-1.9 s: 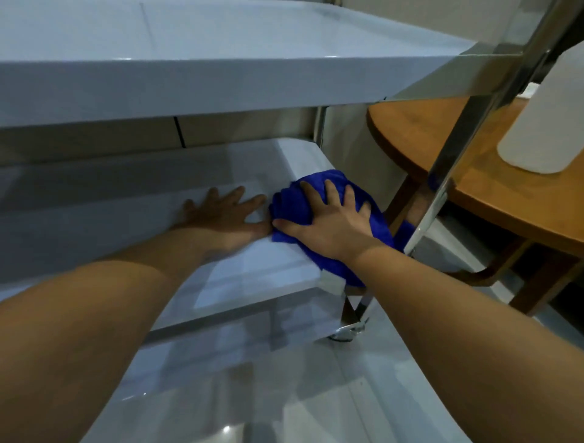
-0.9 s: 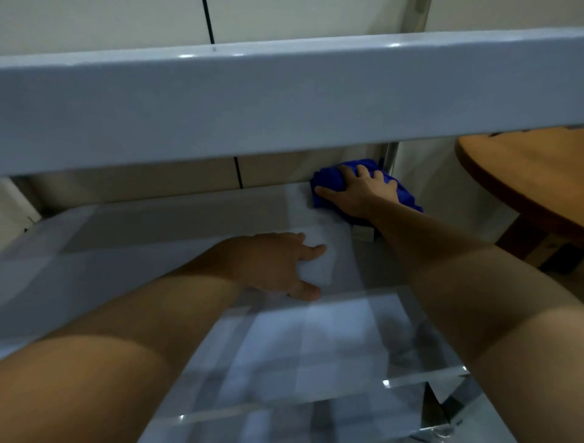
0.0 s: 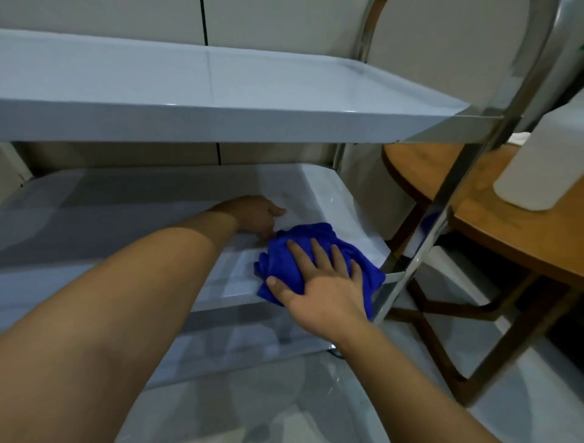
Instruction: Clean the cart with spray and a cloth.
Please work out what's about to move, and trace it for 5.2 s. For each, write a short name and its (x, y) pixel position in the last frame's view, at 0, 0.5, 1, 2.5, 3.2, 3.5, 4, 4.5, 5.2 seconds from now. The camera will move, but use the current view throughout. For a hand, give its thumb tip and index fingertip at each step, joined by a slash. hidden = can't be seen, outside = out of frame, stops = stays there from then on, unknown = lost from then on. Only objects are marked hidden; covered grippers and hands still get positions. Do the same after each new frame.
blue cloth: (318, 265) (283, 263) (270, 202) (181, 241) (162, 183) (143, 227) (34, 298) (51, 224) (38, 203)
left hand: (272, 237)/(283, 208) (221, 226)/(208, 203) (201, 223)/(191, 199) (128, 201)/(137, 193) (99, 249)/(92, 226) (72, 241)/(75, 235) (33, 236)/(73, 222) outside outside
right hand: (272, 276)/(291, 237) (225, 268)/(253, 233) (224, 198)/(249, 177) (111, 246)/(151, 206) (108, 182)/(142, 161) (83, 226)/(112, 194) outside outside/(1, 199) outside

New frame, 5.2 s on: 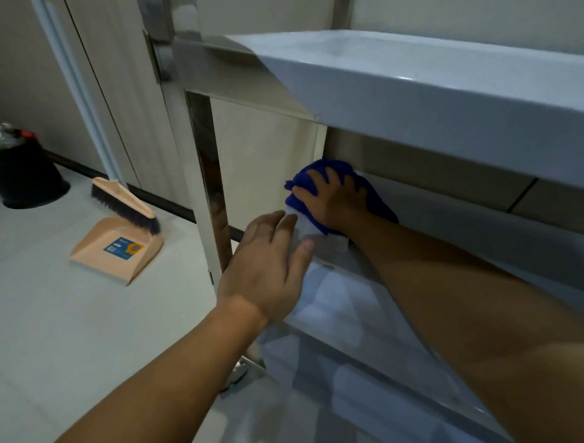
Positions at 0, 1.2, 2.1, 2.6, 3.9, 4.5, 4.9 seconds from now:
blue cloth: (336, 197) (374, 343) outside outside (414, 210) (327, 208) (426, 252)
left hand: (308, 241)/(295, 216) (398, 273)/(392, 280) outside outside (343, 268)/(335, 249) (320, 257)/(318, 256) (370, 272)/(355, 268)
right hand: (289, 190)/(307, 171) (348, 366)/(337, 307) outside outside (373, 197)/(404, 175) (289, 201)/(310, 174) (383, 237)/(408, 206)

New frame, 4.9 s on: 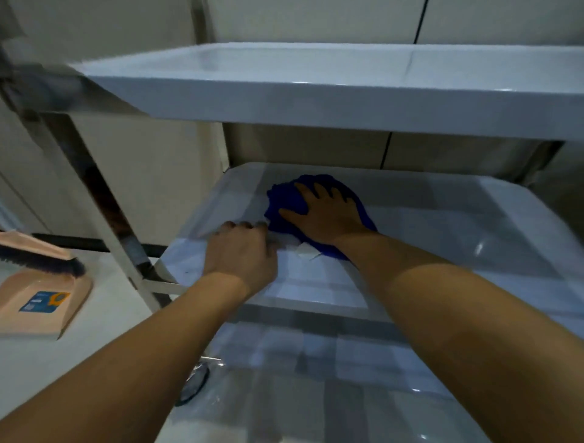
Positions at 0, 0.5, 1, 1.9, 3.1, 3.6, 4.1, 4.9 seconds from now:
blue cloth: (318, 213) (537, 239) outside (264, 269) (248, 340) (249, 314) (251, 285) (260, 260)
left hand: (269, 238)/(262, 240) (477, 274)/(457, 262) (477, 271)/(453, 272) (179, 282)/(188, 284) (206, 369)/(211, 369) (218, 332)/(218, 321) (230, 320)/(218, 307) (228, 319)/(221, 313)
right hand: (281, 210)/(298, 180) (495, 223)/(517, 198) (543, 267)/(573, 239) (197, 292)/(229, 232) (222, 359)/(219, 329) (223, 321)/(224, 293) (225, 287)/(234, 263) (236, 262)/(245, 243)

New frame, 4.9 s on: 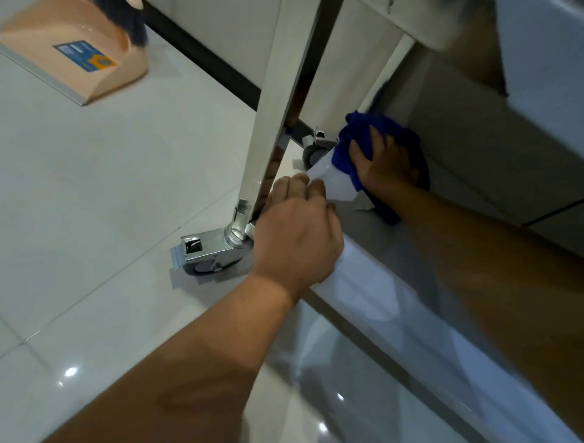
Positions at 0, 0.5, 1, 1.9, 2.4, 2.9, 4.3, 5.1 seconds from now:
blue cloth: (381, 162) (383, 268) (409, 234) (419, 238) (461, 356) (490, 250) (550, 333) (582, 382)
left hand: (325, 206)/(310, 193) (327, 194)/(316, 213) (368, 232)/(351, 224) (355, 237)/(346, 241) (394, 263)/(377, 252) (437, 284)/(406, 294) (525, 372)/(486, 348) (522, 366)/(481, 346)
right hand: (352, 142)/(373, 127) (338, 261)/(359, 220) (369, 212)/(400, 184) (386, 224)/(412, 194) (432, 338)/(447, 284) (467, 231)/(493, 209) (537, 315)/(559, 294) (552, 365)/(577, 334)

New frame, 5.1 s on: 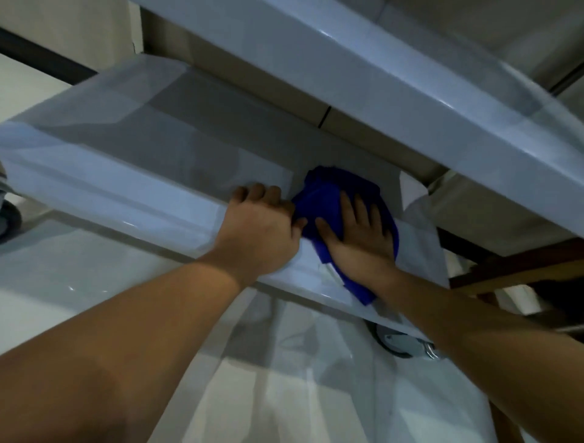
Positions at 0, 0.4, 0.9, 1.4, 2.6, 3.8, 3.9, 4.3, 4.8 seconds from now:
blue cloth: (347, 224) (408, 291) (410, 232) (409, 193) (307, 150) (175, 140) (207, 151) (345, 203) (413, 285)
left hand: (293, 224)/(272, 224) (323, 214)/(292, 216) (336, 243)/(314, 237) (341, 239)/(317, 240) (233, 193)/(226, 193) (123, 168)/(114, 177) (146, 172)/(130, 180) (356, 288)/(330, 252) (374, 308)/(350, 265)
right hand: (319, 217)/(344, 192) (380, 288)/(412, 262) (390, 216)/(417, 208) (389, 179)/(413, 173) (275, 137)/(310, 127) (131, 139)/(168, 109) (170, 148)/(203, 119) (320, 198)/(347, 177) (396, 288)/(417, 263)

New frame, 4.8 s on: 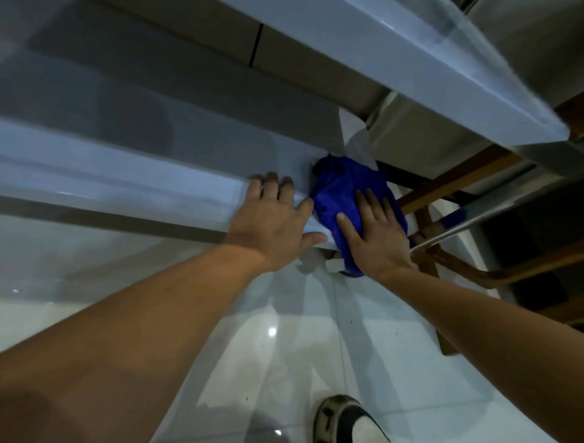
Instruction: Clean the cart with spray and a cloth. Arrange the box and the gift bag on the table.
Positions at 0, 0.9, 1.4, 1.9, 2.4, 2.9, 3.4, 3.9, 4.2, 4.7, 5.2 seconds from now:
blue cloth: (356, 208) (209, 184) outside hidden hidden hidden hidden outside outside hidden hidden
left hand: (323, 233)/(299, 202) (96, 161)/(101, 171) outside unknown
right hand: (342, 214)/(360, 190) (163, 217)/(188, 162) outside unknown

